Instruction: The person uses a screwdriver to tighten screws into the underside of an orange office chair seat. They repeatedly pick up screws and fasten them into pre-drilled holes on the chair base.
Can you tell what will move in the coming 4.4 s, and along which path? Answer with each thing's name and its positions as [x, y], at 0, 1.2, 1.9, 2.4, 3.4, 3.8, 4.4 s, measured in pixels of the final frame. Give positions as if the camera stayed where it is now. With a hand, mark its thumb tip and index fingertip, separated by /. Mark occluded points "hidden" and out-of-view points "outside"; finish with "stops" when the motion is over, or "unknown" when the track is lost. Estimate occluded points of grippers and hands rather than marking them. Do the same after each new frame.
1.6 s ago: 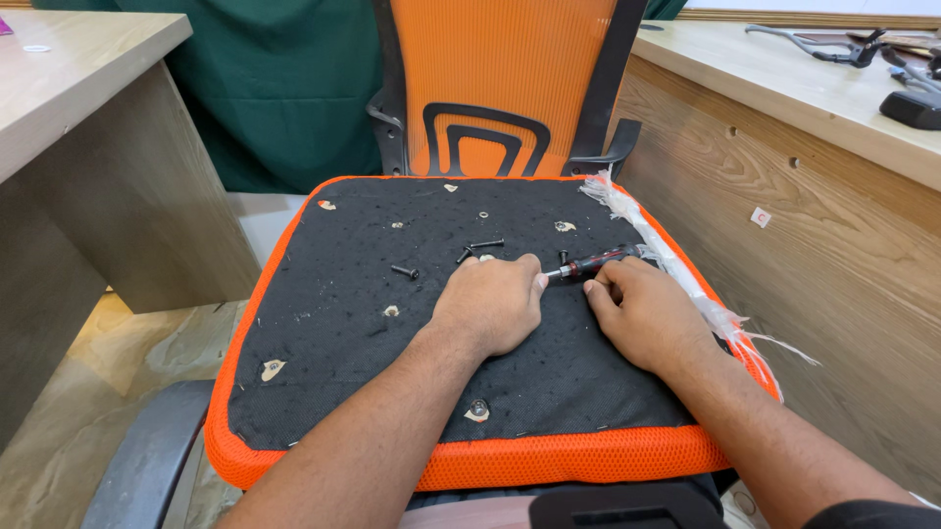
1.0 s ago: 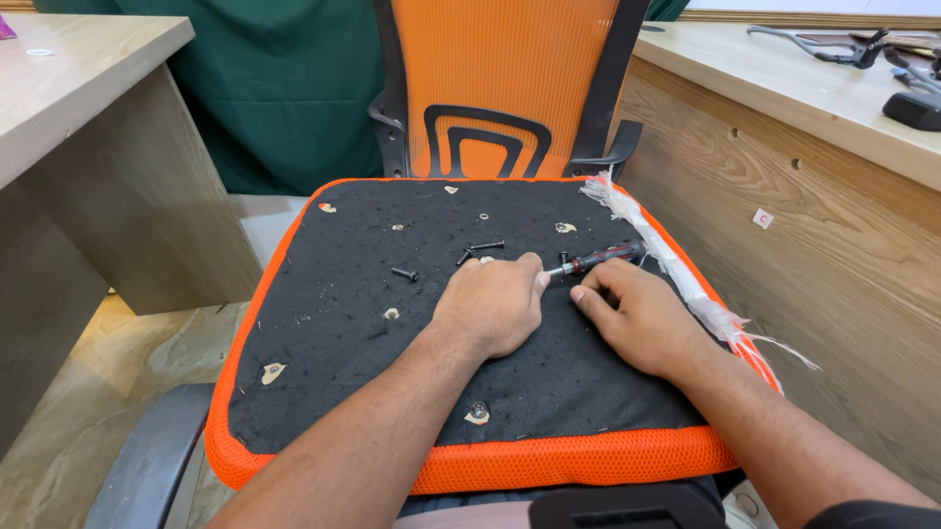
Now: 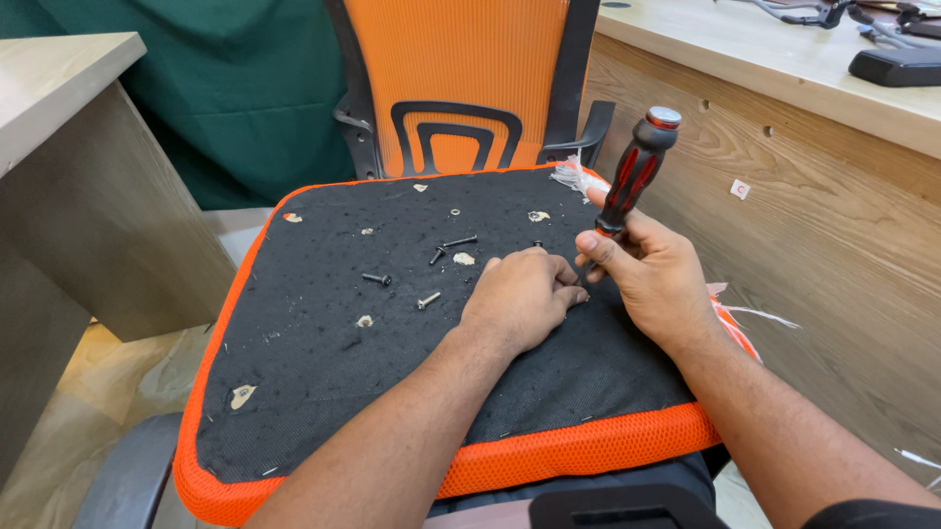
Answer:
left hand: [587, 297]/[572, 294] [598, 279]/[579, 282] [594, 281]/[572, 279] [600, 286]/[582, 282] [573, 281]/[568, 274] [571, 280]/[562, 275] [570, 276]/[568, 257]
right hand: [585, 242]/[588, 198] [588, 247]/[584, 231] [590, 249]/[577, 245] [596, 241]/[578, 243] [571, 227]/[555, 241] [568, 224]/[553, 238] [563, 228]/[546, 243]

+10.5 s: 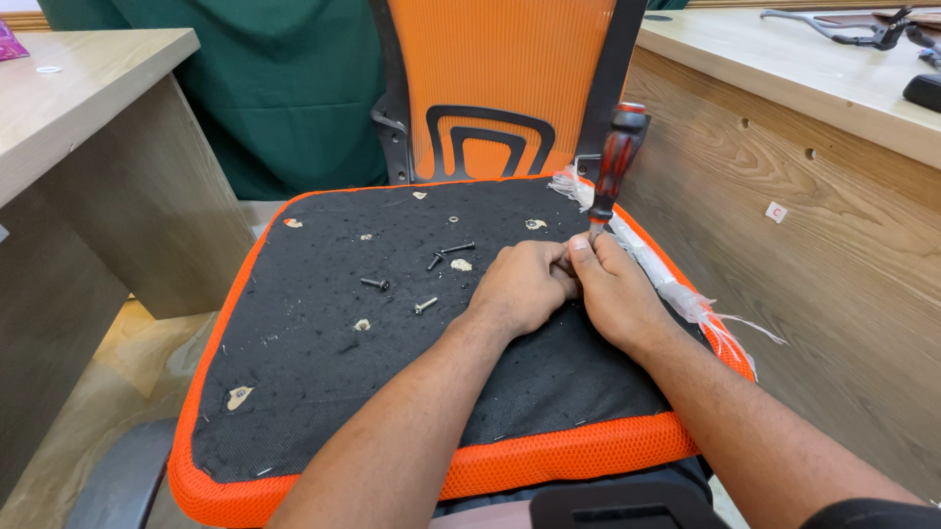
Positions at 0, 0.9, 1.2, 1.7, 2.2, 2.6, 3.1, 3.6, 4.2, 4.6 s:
red and black screwdriver: [603, 206] [602, 208] [610, 212] [608, 210] [605, 208] [601, 206] [604, 209] [598, 208] [581, 207] [592, 207]

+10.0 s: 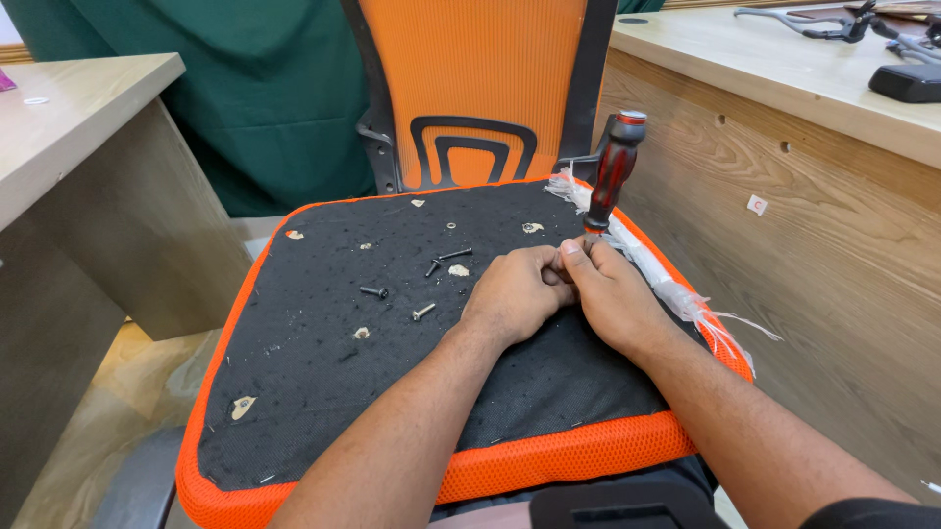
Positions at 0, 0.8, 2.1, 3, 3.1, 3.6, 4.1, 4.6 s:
red and black screwdriver: [600, 213] [588, 211] [578, 206] [582, 206] [577, 206] [584, 205] [563, 208] [458, 220]
left hand: [575, 292]/[569, 279] [564, 296]/[566, 278] [569, 279]/[562, 268] [571, 289]/[564, 275] [575, 290]/[568, 281] [575, 303]/[556, 281] [460, 315]/[438, 282] [415, 325]/[410, 310]
right hand: [570, 246]/[558, 269] [559, 239]/[545, 264] [561, 241]/[546, 260] [566, 239]/[548, 260] [565, 242]/[547, 258] [558, 250]/[549, 262] [538, 253]/[528, 257] [437, 264]/[431, 265]

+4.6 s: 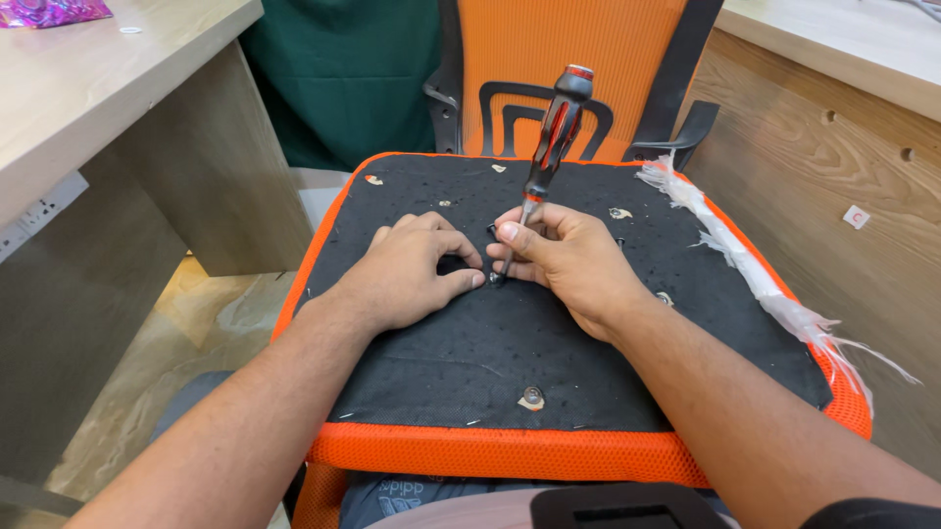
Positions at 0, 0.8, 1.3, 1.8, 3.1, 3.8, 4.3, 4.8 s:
red and black screwdriver: [538, 184] [585, 175] [576, 179] [596, 181] [535, 188] [510, 172] [448, 193] [454, 191]
silver screw: [497, 276] [504, 273] [510, 269] [515, 265] hidden hidden hidden hidden
left hand: [478, 285]/[474, 270] [465, 307]/[465, 282] [550, 299]/[505, 265] [513, 269]/[508, 264] [461, 280]/[447, 282] [447, 291]/[434, 284] [440, 292]/[424, 289] [442, 292]/[420, 291]
right hand: [511, 226]/[502, 227] [552, 194]/[536, 219] [563, 197]/[545, 221] [573, 196]/[555, 218] [532, 213]/[515, 240] [491, 203]/[482, 229] [431, 234]/[433, 245] [439, 245]/[428, 246]

